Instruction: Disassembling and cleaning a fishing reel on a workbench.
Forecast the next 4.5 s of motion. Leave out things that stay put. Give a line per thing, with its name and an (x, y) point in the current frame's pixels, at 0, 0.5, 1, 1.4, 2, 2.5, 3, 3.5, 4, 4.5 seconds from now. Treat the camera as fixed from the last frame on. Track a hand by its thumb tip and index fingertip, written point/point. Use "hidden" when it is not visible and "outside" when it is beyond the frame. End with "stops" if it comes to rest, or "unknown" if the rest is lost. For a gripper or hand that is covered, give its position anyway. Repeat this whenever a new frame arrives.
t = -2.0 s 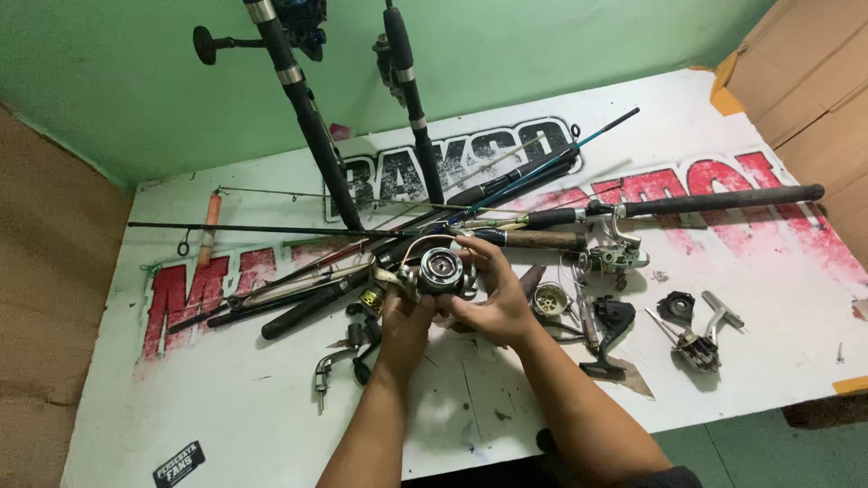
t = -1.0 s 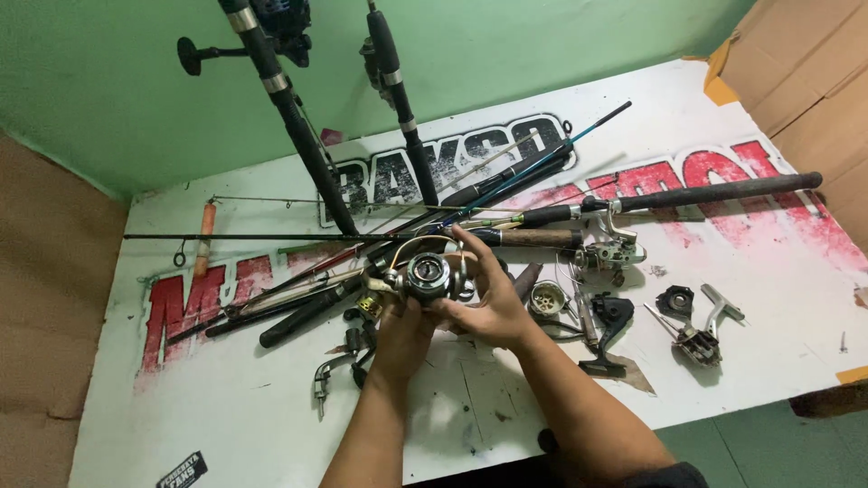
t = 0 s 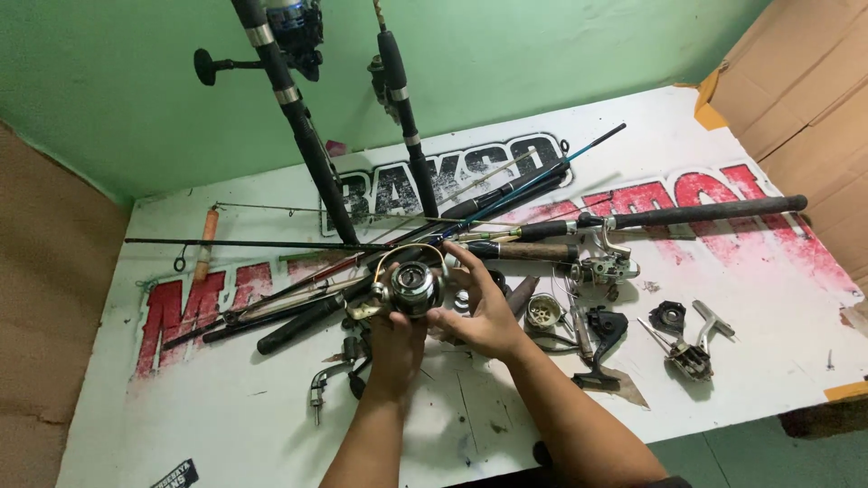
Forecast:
left hand: (392, 317)/(397, 268) (429, 307)/(425, 274) (420, 309)/(428, 284) (422, 295)/(443, 290) (419, 297)/(416, 271) (419, 300)/(416, 273) (422, 306)/(415, 280) (429, 308)/(411, 276) (423, 306)/(425, 281) (421, 312)/(422, 295)

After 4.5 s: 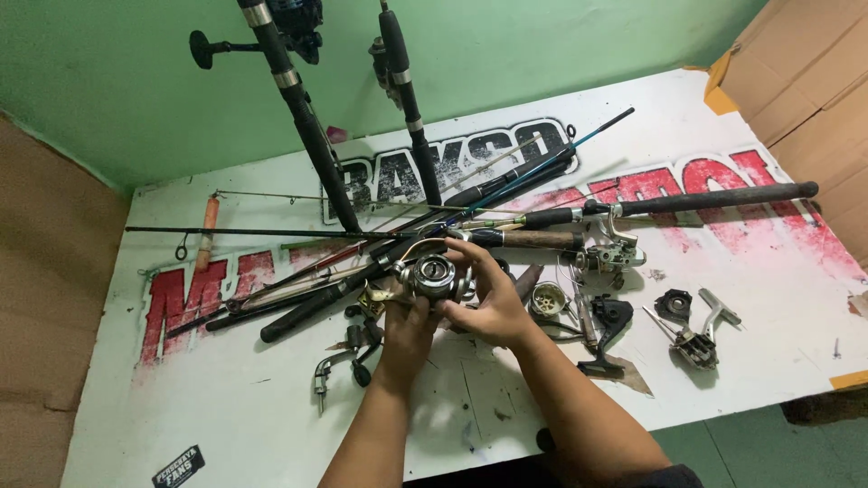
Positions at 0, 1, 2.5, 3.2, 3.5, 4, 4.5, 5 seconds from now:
left hand: (423, 302)/(424, 285) (427, 313)/(419, 283) (424, 315)/(416, 277) (423, 321)/(423, 284) stops
right hand: (435, 305)/(448, 235) (429, 323)/(421, 279) (433, 338)/(420, 287) (428, 336)/(422, 285) (432, 338)/(427, 288) (438, 339)/(429, 281) (440, 344)/(421, 284) (442, 339)/(431, 275)

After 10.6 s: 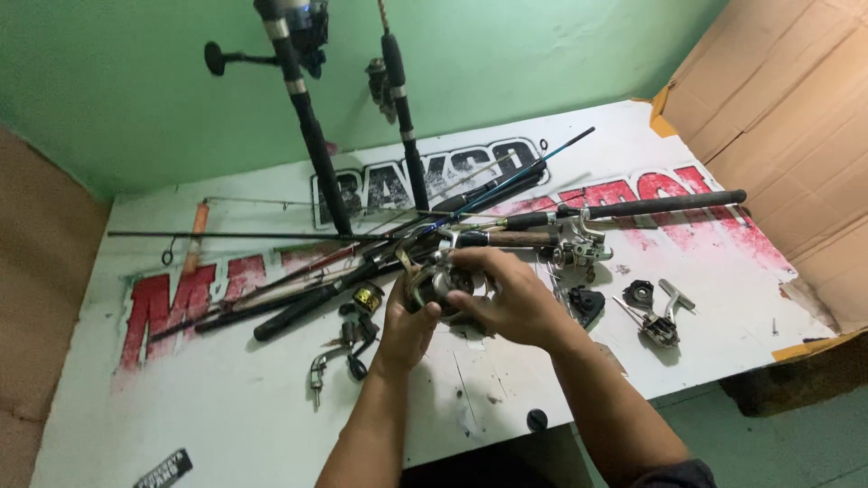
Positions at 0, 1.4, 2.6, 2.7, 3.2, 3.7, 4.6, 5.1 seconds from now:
round black drag knob: hidden hidden (483, 265) (468, 271) (454, 283) (460, 281) (462, 283) (464, 289)
left hand: (437, 303)/(426, 273) (396, 298)/(377, 270) (433, 313)/(406, 280) (436, 313)/(409, 281) (441, 312)/(413, 281) (445, 317)/(414, 287) (449, 316)/(421, 283) (447, 318)/(422, 286)
right hand: (453, 299)/(449, 255) (476, 291)/(475, 284) (495, 276)/(489, 254) (476, 289)/(472, 263) (460, 287)/(455, 265) (465, 282)/(460, 263) (466, 293)/(455, 271) (467, 302)/(459, 281)

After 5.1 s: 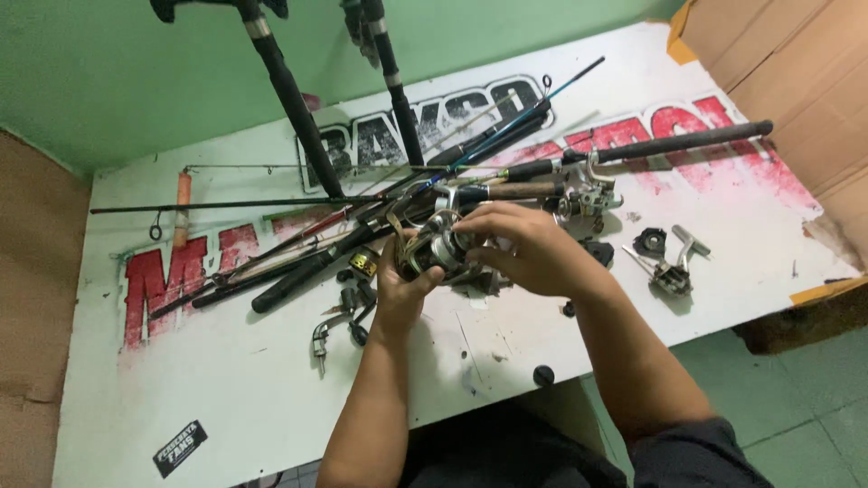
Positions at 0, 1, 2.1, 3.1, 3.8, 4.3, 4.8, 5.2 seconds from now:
right hand: (466, 255)/(456, 233) (455, 245)/(485, 254) (464, 243)/(470, 234) (455, 244)/(478, 242) (468, 255)/(454, 228) (451, 229)/(478, 252) (462, 253)/(452, 229) (450, 239)/(475, 248)

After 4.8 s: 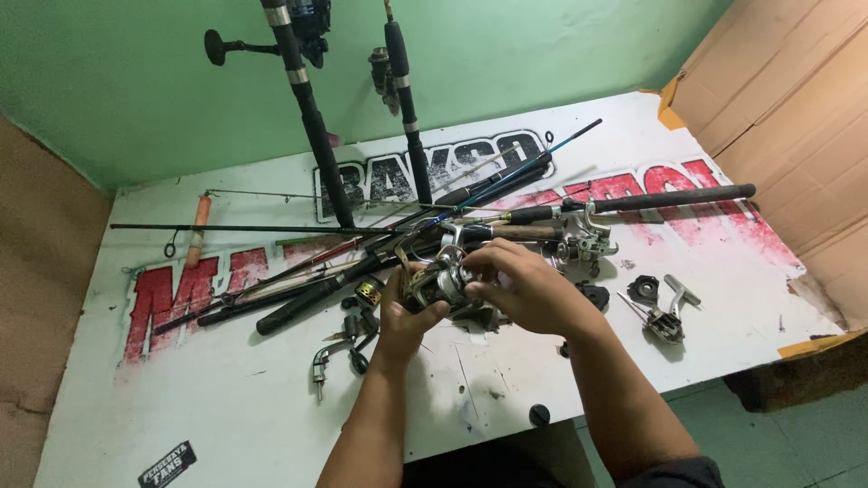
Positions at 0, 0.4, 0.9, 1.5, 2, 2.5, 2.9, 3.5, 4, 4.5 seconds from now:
right hand: (470, 288)/(462, 266) (459, 274)/(480, 285) (470, 287)/(460, 264) (469, 262)/(482, 279) (465, 281)/(463, 264) (470, 264)/(480, 281) (462, 283)/(456, 258) (460, 279)/(462, 260) (459, 280)/(468, 270) (468, 273)/(472, 267)

